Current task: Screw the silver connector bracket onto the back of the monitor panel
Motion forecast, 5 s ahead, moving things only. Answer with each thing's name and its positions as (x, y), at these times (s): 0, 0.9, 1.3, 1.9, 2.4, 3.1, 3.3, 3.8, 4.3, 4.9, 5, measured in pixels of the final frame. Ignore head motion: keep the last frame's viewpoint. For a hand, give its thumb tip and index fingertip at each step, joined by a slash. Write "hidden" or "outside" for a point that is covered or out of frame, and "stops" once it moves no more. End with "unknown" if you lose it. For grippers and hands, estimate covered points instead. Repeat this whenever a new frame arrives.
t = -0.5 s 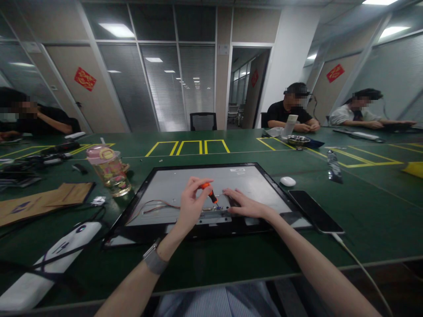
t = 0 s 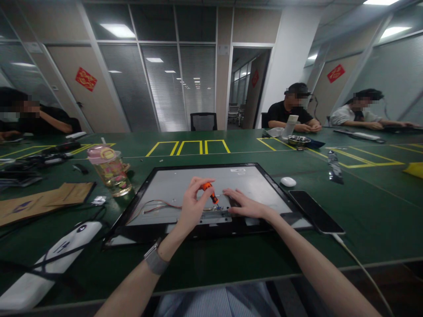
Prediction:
left hand: (212, 187)/(215, 181) (207, 186)/(214, 177) (205, 183)/(213, 180) (204, 184)/(213, 179) (202, 184)/(212, 181) (207, 187)/(213, 178) (211, 188)/(212, 184) (201, 184)/(212, 182) (203, 183)/(211, 178) (208, 185)/(212, 181) (203, 184)/(212, 177)

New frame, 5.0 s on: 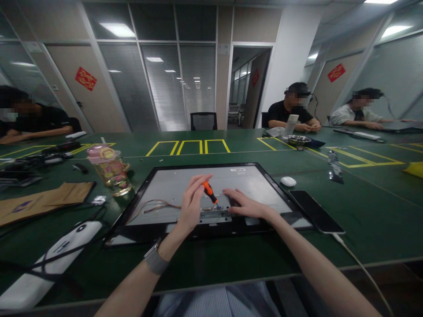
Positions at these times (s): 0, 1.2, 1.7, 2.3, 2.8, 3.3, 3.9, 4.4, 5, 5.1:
orange and black screwdriver: (211, 195) (213, 195) (197, 189) stops
left hand: (203, 184)/(212, 177) (212, 189)/(213, 178) (201, 180)/(194, 172) (201, 181)/(195, 174) (201, 181)/(195, 175) (202, 182)/(196, 175) (202, 182)/(203, 179) (201, 180)/(202, 178) (195, 177)/(202, 177) (194, 177)/(202, 172)

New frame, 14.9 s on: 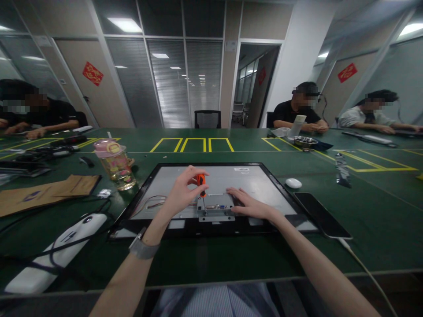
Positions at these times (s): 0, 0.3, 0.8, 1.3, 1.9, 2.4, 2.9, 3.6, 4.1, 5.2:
orange and black screwdriver: (202, 191) (204, 190) (204, 191) (204, 190) (204, 189) (214, 188) (218, 190) (224, 191) (220, 192) (220, 192)
left hand: (207, 185)/(209, 177) (207, 187)/(213, 172) (208, 187)/(212, 171) (207, 186)/(210, 169) (205, 185)/(209, 170) (212, 182)/(208, 167) (219, 188)/(217, 174) (222, 185)/(226, 174) (222, 184)/(223, 175) (218, 183)/(225, 173)

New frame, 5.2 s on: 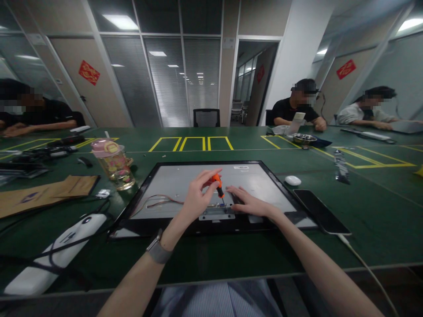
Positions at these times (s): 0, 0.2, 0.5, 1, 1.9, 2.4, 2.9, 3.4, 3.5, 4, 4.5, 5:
orange and black screwdriver: (219, 190) (219, 190) (216, 190) (214, 192) (216, 190) (217, 190) (215, 191) stops
left hand: (218, 182)/(224, 171) (219, 185)/(224, 172) (216, 185)/(220, 172) (214, 187)/(219, 174) (212, 188)/(219, 174) (213, 186)/(219, 170) (216, 190)/(215, 178) (209, 187)/(213, 184) (209, 186)/(215, 180) (212, 190)/(215, 185) (211, 192)/(216, 182) (213, 191)/(215, 180)

